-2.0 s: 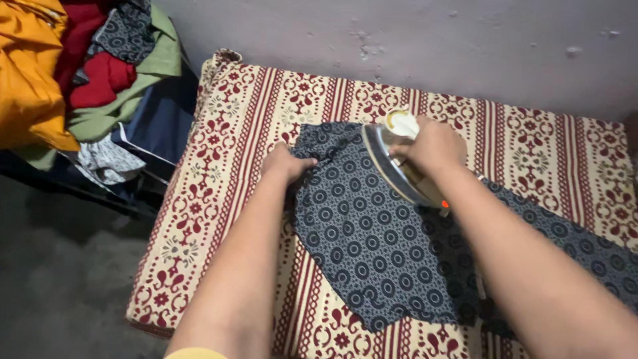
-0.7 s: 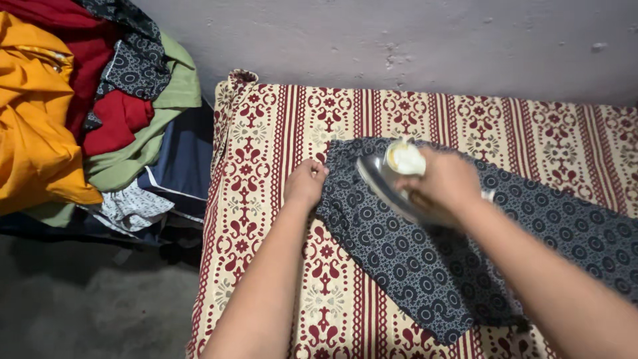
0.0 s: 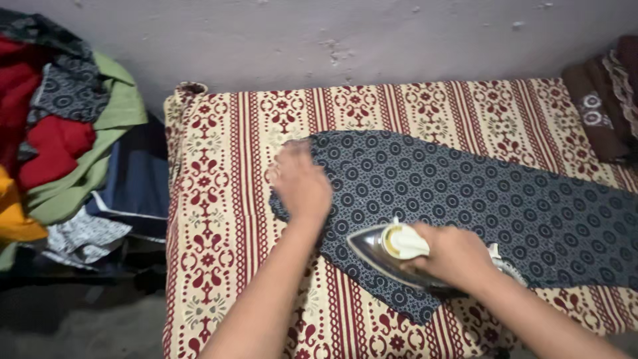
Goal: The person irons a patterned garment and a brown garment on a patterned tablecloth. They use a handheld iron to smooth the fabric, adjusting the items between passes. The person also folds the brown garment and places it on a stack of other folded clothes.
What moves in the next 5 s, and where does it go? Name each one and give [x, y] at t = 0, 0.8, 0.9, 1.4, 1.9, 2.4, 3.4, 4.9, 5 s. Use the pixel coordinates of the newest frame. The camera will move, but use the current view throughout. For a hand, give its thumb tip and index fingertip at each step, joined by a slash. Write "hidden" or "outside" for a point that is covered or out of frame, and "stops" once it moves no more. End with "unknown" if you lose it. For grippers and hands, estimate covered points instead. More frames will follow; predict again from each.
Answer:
white and chrome clothes iron: [414, 257] [457, 251] [462, 274] [505, 173] [516, 274] [555, 185] [596, 197] outside outside
left hand: [317, 169]/[303, 144] [365, 185]/[357, 153] [365, 185]/[356, 154] [366, 185]/[358, 153] [380, 187]/[369, 153] [448, 210]/[444, 175] [448, 212]/[444, 179] [585, 226]/[582, 194] [585, 225]/[581, 193]
right hand: [401, 266]/[410, 235] [439, 253]/[455, 230] [449, 279]/[453, 244] [491, 164]/[517, 139] [501, 273]/[517, 247] [542, 174]/[565, 154] [580, 188]/[607, 162] outside outside

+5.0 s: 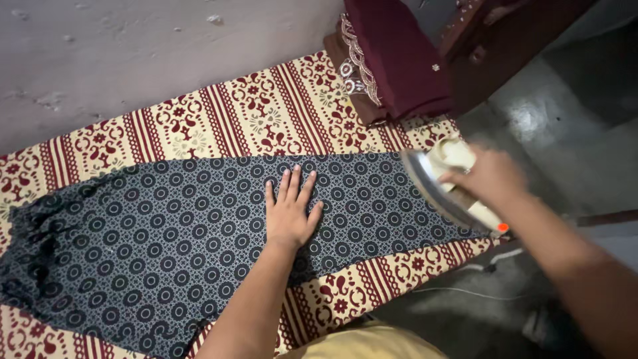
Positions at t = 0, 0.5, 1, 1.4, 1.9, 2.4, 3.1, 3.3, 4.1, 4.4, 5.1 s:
white and chrome clothes iron: [455, 186] [447, 216] [478, 166] [437, 234] [412, 168] [360, 238] [303, 256] [284, 257] [206, 311] [174, 219] [107, 317]
left hand: [320, 203]/[312, 172] [321, 204]/[312, 172] [321, 204]/[313, 173] [320, 203]/[311, 173] [300, 209]/[286, 179] [229, 239]/[211, 213] [181, 291]/[152, 270] [178, 292]/[152, 272] [112, 345]/[68, 337] [118, 337]/[83, 323] outside
right hand: [438, 182]/[460, 154] [440, 218]/[453, 185] [463, 163]/[480, 138] [429, 242]/[433, 209] [399, 166]/[413, 135] [351, 246]/[348, 219] [299, 267]/[293, 241] [274, 267]/[273, 243] [193, 326]/[191, 293] [151, 234]/[156, 196] [98, 331]/[88, 291]

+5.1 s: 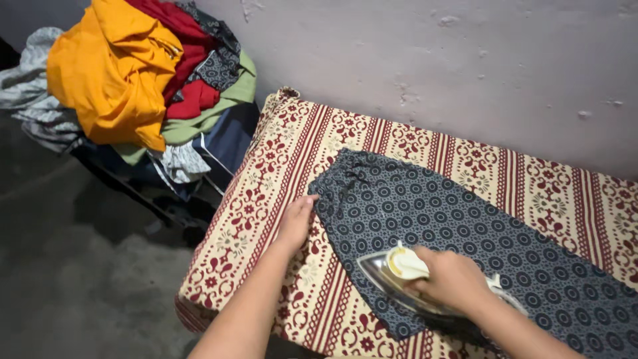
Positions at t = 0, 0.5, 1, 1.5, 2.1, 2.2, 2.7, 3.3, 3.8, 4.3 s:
white and chrome clothes iron: [417, 283] [367, 226] [409, 258] [420, 189] [407, 194] [409, 183] [388, 217] [407, 167] [386, 258] [357, 210]
dark circle-patterned trousers: [478, 244] [478, 244] [478, 244] [478, 244] [458, 261] [451, 260] [479, 247] [459, 271] [507, 303] [507, 303]
left hand: [309, 200]/[317, 196] [294, 188]/[302, 186] [349, 227]/[342, 188] [350, 210]/[344, 179] [355, 159]/[342, 146] [353, 154]/[342, 146] [337, 177]/[328, 158] [332, 188]/[329, 163] [320, 174]/[320, 163] [289, 169]/[299, 165]
right hand: [407, 288]/[411, 254] [355, 229]/[369, 208] [401, 260]/[412, 241] [407, 183]/[426, 165] [390, 195]/[412, 185] [395, 179]/[417, 167] [380, 222]/[392, 203] [393, 160]/[413, 144] [379, 261]/[384, 234] [343, 214]/[361, 193]

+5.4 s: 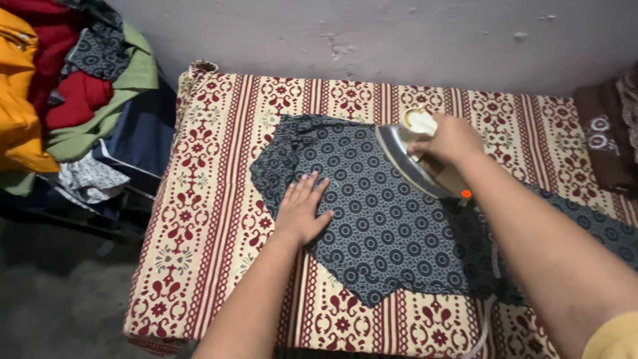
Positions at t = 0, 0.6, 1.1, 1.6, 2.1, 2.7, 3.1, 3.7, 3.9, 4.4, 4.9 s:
white and chrome clothes iron: [422, 157] [470, 246] [516, 213] [561, 256] [599, 277] outside outside [464, 302] [299, 229] [200, 183] [202, 225]
left hand: [332, 212]/[325, 178] [405, 203]/[401, 173] [409, 213]/[406, 183] [478, 224]/[473, 192] [484, 224]/[478, 192] [549, 252]/[545, 215] [540, 247]/[538, 211] [297, 246]/[278, 217] [184, 276]/[155, 259] [119, 349]/[90, 331] [217, 281]/[159, 278]
right hand: [407, 152]/[430, 125] [468, 241]/[483, 228] [516, 210]/[531, 177] [572, 252]/[584, 233] [610, 276]/[625, 251] outside outside [471, 316]/[471, 271] [277, 239]/[285, 213] [199, 233]/[216, 195] [212, 301]/[221, 245]

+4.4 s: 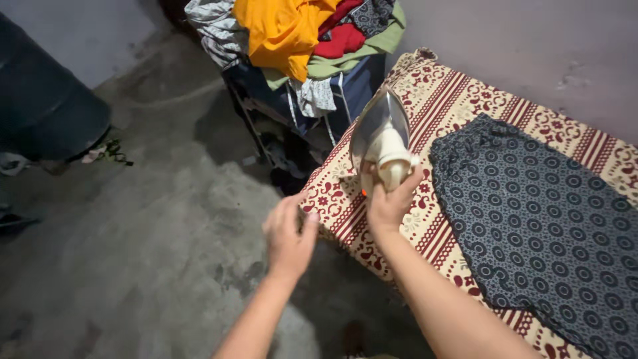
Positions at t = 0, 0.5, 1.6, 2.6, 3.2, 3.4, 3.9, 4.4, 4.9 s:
white and chrome clothes iron: [384, 150] [376, 179] [365, 214] stops
dark circle-patterned trousers: [563, 244] [563, 244] [627, 356] outside [579, 319] [578, 321] [594, 314] [564, 318] [624, 352]
left hand: [314, 214]/[305, 192] [406, 212]/[363, 186] [470, 267]/[416, 260] [589, 162]/[590, 151] [612, 204]/[581, 178] [637, 292]/[634, 255] [571, 318]/[579, 284] [574, 319]/[577, 285] [527, 262]/[468, 249]
right hand: [381, 179]/[418, 158] [364, 232]/[404, 194] outside outside outside outside outside outside outside

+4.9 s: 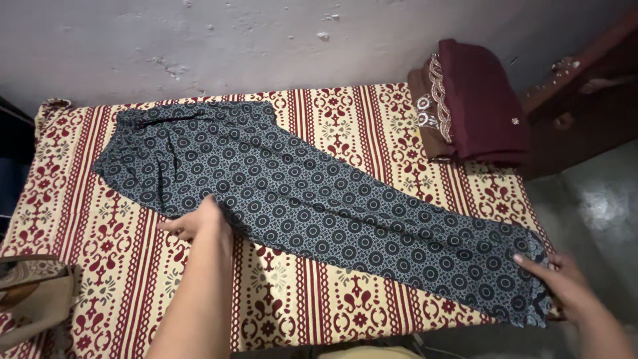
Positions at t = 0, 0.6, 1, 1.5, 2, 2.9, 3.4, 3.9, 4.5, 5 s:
white and chrome clothes iron: [32, 297] [32, 297] [32, 297] [32, 297] [32, 297] [191, 183] [185, 185] [150, 169] [186, 140] [206, 187]
dark circle-patterned trousers: [314, 204] [312, 209] [67, 155] stops
left hand: [214, 199]/[165, 226] [187, 209]/[170, 218] [245, 194]/[209, 172] [267, 211]/[253, 187] [59, 334]/[59, 327] [50, 284]/[51, 275] [113, 208]/[87, 174] [95, 181]/[77, 159] [152, 192]/[121, 153] [151, 171]/[133, 144]
right hand: [519, 261]/[532, 263] [519, 300]/[533, 289] [487, 248]/[505, 222] [431, 234]/[454, 206] [52, 304]/[64, 271] [148, 180]/[180, 172] [149, 181]/[176, 163] [121, 173]/[134, 149] [153, 144]/[177, 116] [176, 193]/[193, 173]

